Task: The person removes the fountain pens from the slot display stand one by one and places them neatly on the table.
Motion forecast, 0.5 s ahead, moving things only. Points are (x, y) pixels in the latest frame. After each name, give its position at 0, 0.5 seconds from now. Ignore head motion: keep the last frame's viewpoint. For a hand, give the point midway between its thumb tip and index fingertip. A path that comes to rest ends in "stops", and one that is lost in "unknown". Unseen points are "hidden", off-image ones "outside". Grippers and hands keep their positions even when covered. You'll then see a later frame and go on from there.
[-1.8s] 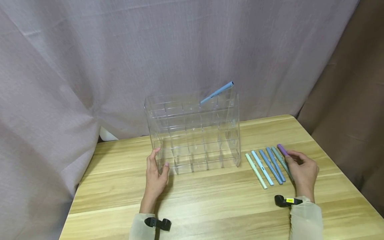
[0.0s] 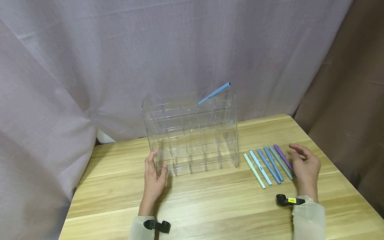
right hand: (296, 147) (280, 131)

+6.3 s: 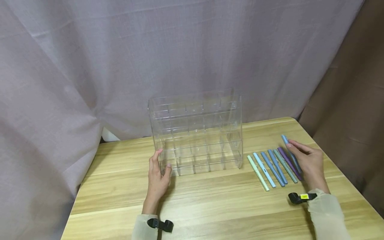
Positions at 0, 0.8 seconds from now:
sky blue fountain pen: (292, 153) (296, 162)
right hand: (293, 142) (294, 150)

